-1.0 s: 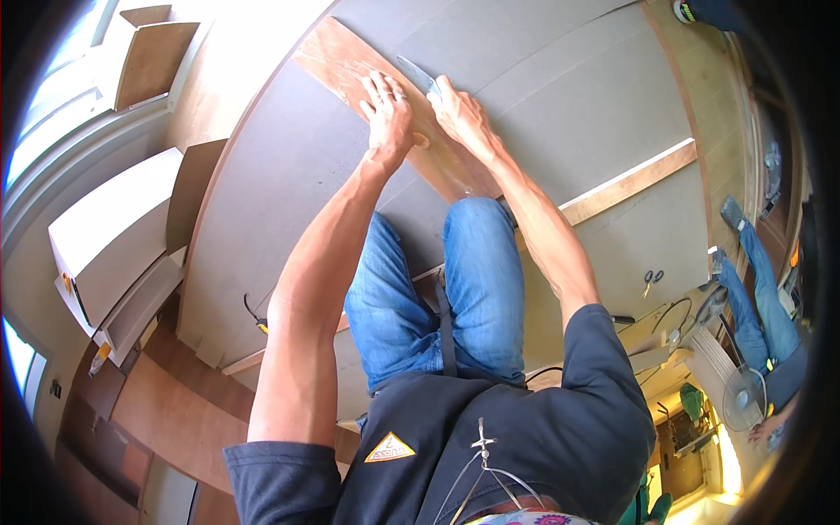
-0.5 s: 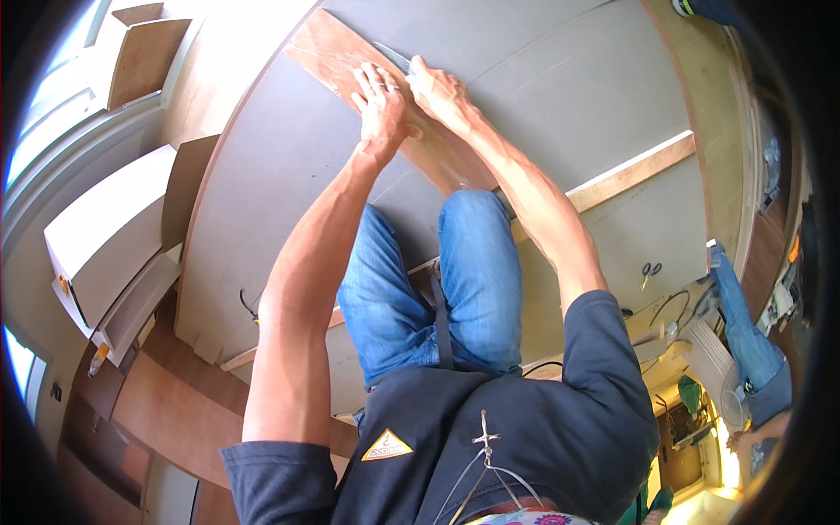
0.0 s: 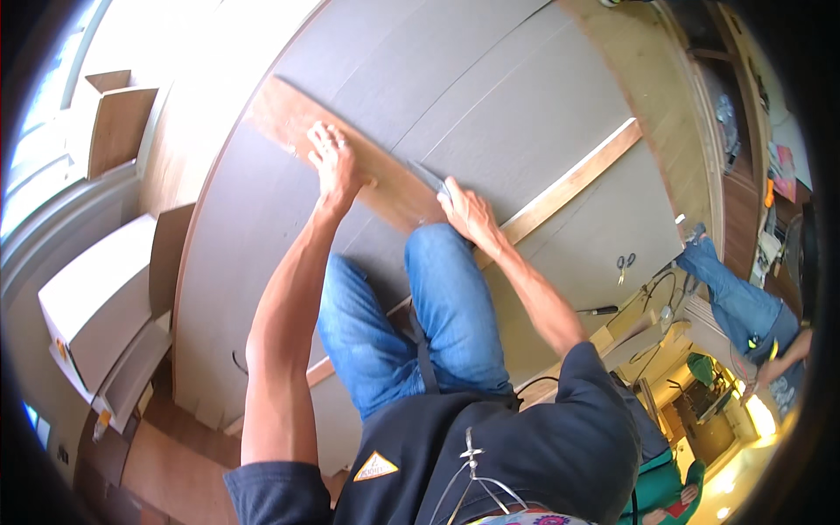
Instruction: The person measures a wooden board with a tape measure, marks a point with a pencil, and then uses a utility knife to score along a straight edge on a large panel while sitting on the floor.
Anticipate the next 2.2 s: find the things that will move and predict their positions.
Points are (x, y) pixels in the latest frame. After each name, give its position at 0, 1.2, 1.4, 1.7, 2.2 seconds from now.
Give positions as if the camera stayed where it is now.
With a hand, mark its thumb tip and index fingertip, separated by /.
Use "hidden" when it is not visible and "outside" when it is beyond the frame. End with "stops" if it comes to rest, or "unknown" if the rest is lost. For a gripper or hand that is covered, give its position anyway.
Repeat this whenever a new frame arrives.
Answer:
utility knife: (437, 184) (464, 189) stops
long gray laminate strip: (483, 74) (444, 35) outside (459, 6) (450, 30)
left hand: (373, 180)/(332, 128) (382, 178)/(341, 123) (380, 182)/(335, 128) (380, 180)/(340, 124) (374, 142)/(348, 116)
right hand: (443, 197)/(450, 189) (459, 57)/(460, 57) (438, 57)/(445, 50) (428, 77)/(436, 67) (467, 54)/(475, 71)

